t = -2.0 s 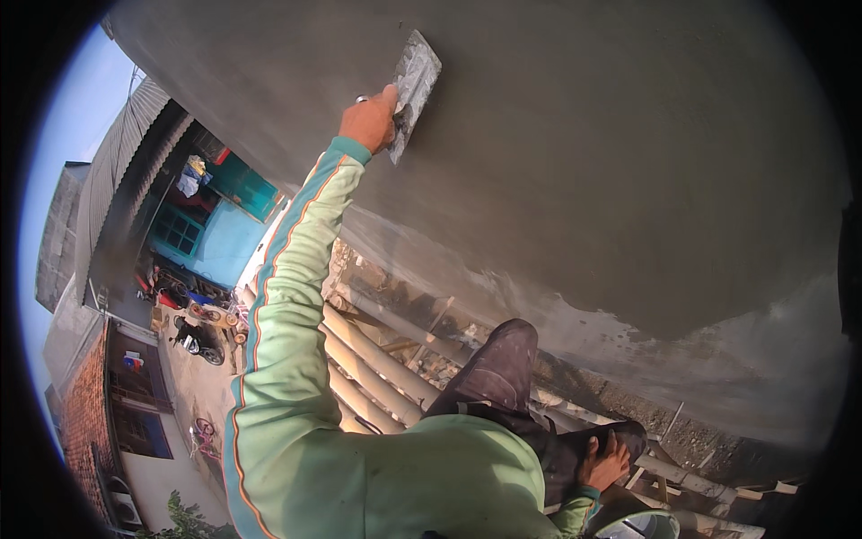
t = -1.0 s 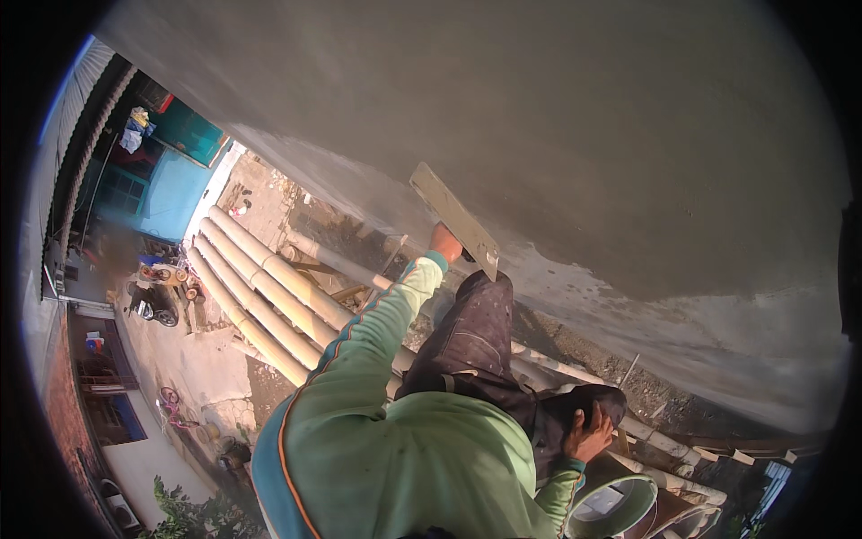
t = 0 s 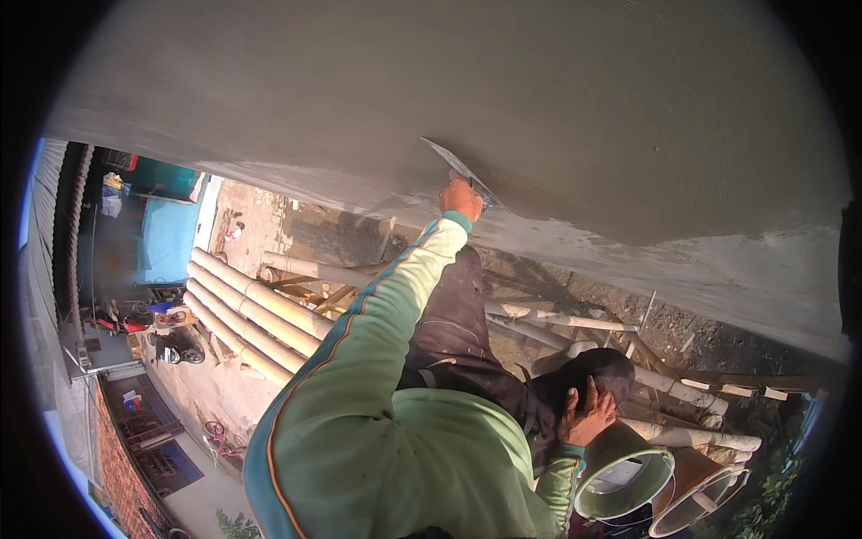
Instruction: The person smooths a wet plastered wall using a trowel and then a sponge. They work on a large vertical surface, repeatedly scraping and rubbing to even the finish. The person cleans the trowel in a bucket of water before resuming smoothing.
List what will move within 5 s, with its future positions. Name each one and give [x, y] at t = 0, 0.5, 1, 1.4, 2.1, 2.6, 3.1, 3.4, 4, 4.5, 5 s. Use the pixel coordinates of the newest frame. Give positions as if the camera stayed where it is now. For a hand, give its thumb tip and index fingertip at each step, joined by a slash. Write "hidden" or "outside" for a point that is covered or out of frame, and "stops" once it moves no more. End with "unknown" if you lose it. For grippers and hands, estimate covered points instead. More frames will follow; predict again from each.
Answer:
steel finishing trowel: [462, 172] [684, 230] [519, 221] [532, 202] [619, 194] [593, 206] [622, 191] [673, 163] outside [727, 41] [723, 253]
left hand: [473, 197]/[455, 180] [679, 254]/[670, 229] [538, 230]/[534, 223] [550, 214]/[540, 203] [629, 205]/[630, 202] [608, 220]/[601, 209] unknown
right hand: [573, 391]/[592, 378] [574, 392]/[592, 380] [576, 399]/[594, 389] [576, 398]/[593, 387] [576, 396]/[593, 386] [575, 395]/[591, 385] [574, 393]/[591, 383] [574, 390]/[590, 380] [572, 388]/[589, 377] [574, 393]/[586, 383] [591, 391]/[613, 379]

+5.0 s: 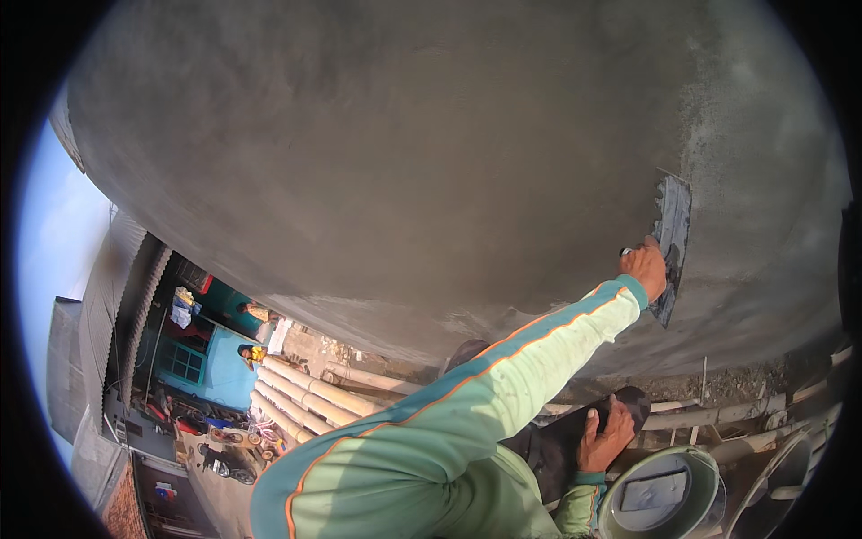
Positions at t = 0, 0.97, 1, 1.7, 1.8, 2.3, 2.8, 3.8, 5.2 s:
steel finishing trowel: [671, 249] [624, 232] [621, 238] [507, 201] [468, 247] [578, 261] [591, 220] [706, 194] [488, 147]
left hand: [651, 269]/[646, 256] [351, 391]/[346, 385] [335, 402]/[330, 399] [334, 403]/[334, 403] [340, 382]/[341, 382] [342, 459]/[338, 462] [364, 409]/[355, 402] [448, 405]/[439, 395] [440, 411]/[431, 401]
right hand: [594, 413]/[615, 398] [622, 242]/[630, 246] [620, 243]/[628, 248] [500, 223]/[521, 199] [466, 258]/[469, 232] [577, 263]/[585, 259] [587, 230]/[600, 219] [695, 192]/[707, 180] [507, 159]/[477, 144]

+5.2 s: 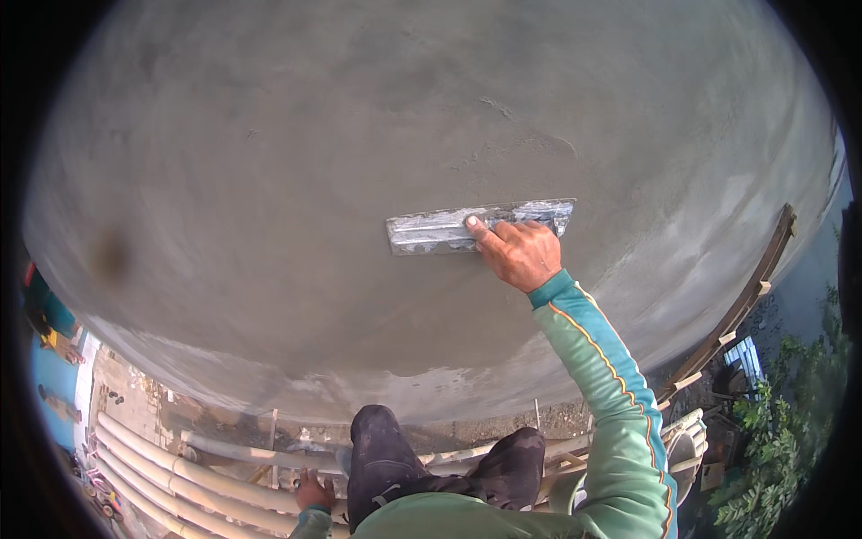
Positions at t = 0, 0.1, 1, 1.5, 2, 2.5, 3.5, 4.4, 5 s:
steel finishing trowel: [478, 226] [475, 260] [585, 231] [376, 323] [409, 384] [443, 387] [438, 358] [471, 358] [496, 388]
left hand: [329, 482]/[313, 472] [329, 483]/[313, 472] [334, 484]/[319, 474] [341, 478]/[325, 471] [337, 464]/[334, 466] [337, 467]/[332, 463] [445, 445]/[432, 417] [448, 405]/[457, 384] [477, 420]/[464, 396]
right hand: [490, 243]/[474, 221] [484, 274]/[464, 254] [583, 244]/[591, 229] [386, 340]/[372, 317] [419, 389]/[410, 364] [453, 391]/[446, 369] [436, 408]/[442, 386] [539, 442]/[530, 431] [528, 436]/[521, 431]

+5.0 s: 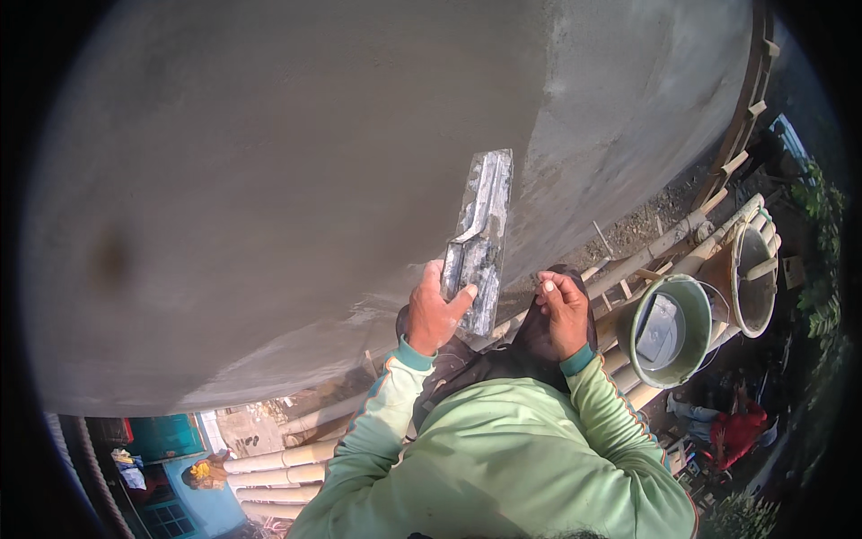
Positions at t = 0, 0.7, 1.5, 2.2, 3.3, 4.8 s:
steel finishing trowel: [478, 243] [531, 259] [504, 256] [564, 250] [671, 267] [736, 254]
yellow-handled paintbrush: hidden hidden hidden [720, 405] [746, 336] [738, 336]
gray rectangular sponge: [657, 329] [642, 320] [654, 327] stops
left hand: [471, 288]/[449, 266] [512, 274]/[508, 271] [489, 271]/[484, 269] [547, 272]/[537, 251] [649, 270]/[650, 243] [731, 233]/[733, 245]
right hand: [546, 282]/[539, 278] [645, 325]/[658, 315] [662, 359]/[669, 350] [723, 432]/[722, 429] [757, 343]/[753, 341] [742, 346]/[742, 345]

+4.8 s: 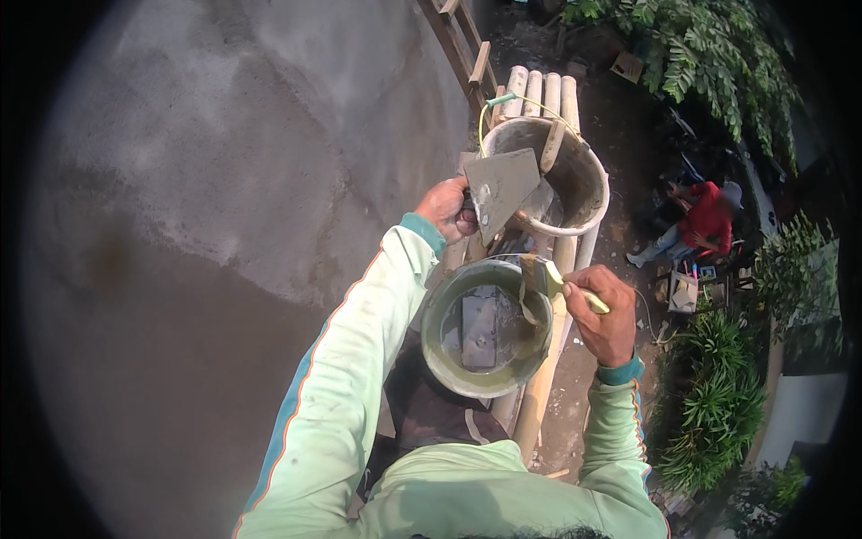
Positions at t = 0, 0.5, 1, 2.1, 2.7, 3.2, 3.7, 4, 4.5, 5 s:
steel finishing trowel: [500, 189] [493, 197] [482, 187] [467, 143] [458, 159] [444, 150] [421, 181] [427, 185] [429, 176] [461, 165]
yellow-handled paintbrush: [556, 282] [558, 172] [584, 215] [531, 158] [530, 180] [571, 200] [588, 195] [562, 214] [573, 229] [563, 263]
left hand: [475, 177]/[486, 187] [468, 190]/[479, 197] [467, 204]/[483, 205] [486, 174]/[482, 158] [484, 176]/[478, 165] [491, 161]/[487, 155] [474, 192]/[456, 180] [480, 202]/[462, 187] [470, 197]/[460, 181] [481, 198]/[482, 186]
right hand: [570, 288]/[573, 283] [563, 173]/[564, 170] [594, 220]/[596, 220] [540, 158]/[544, 157] [546, 182]/[548, 181] [578, 203]/[580, 203] [605, 197]/[600, 200] [568, 217]/[570, 214] [594, 236]/[591, 233] [585, 260]/[585, 262]

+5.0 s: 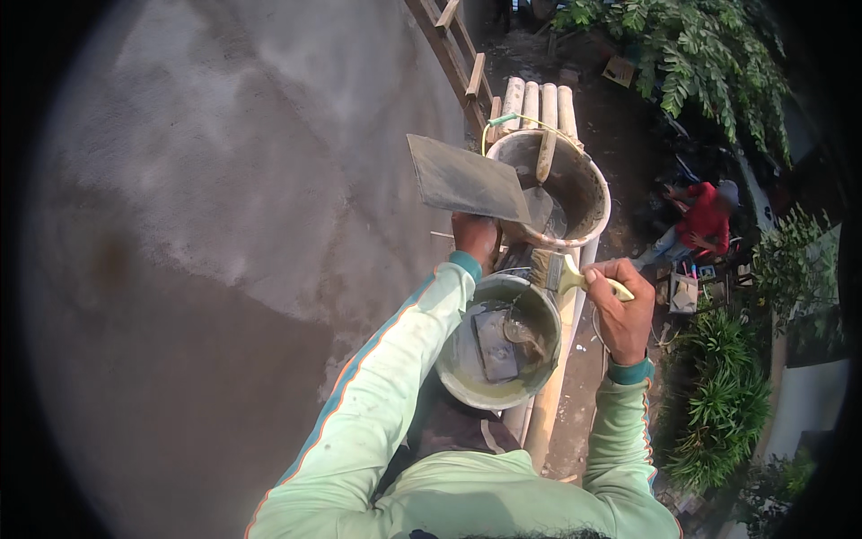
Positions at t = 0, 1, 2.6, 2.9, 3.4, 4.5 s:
steel finishing trowel: [466, 181] [452, 163] [495, 214] [503, 225] [499, 228] [528, 210]
yellow-handled paintbrush: [572, 276] [576, 236] [540, 204] [533, 191] [531, 193] [558, 184]
left hand: [486, 213]/[487, 201] [483, 186]/[469, 172] [489, 223]/[489, 203] [493, 226]/[500, 209] [500, 227]/[506, 206] [518, 207]/[514, 191]
right hand: [593, 273]/[593, 274] [590, 243]/[592, 241] [551, 235]/[548, 224] [551, 204]/[546, 200] [550, 215]/[543, 206] [572, 182]/[574, 177]

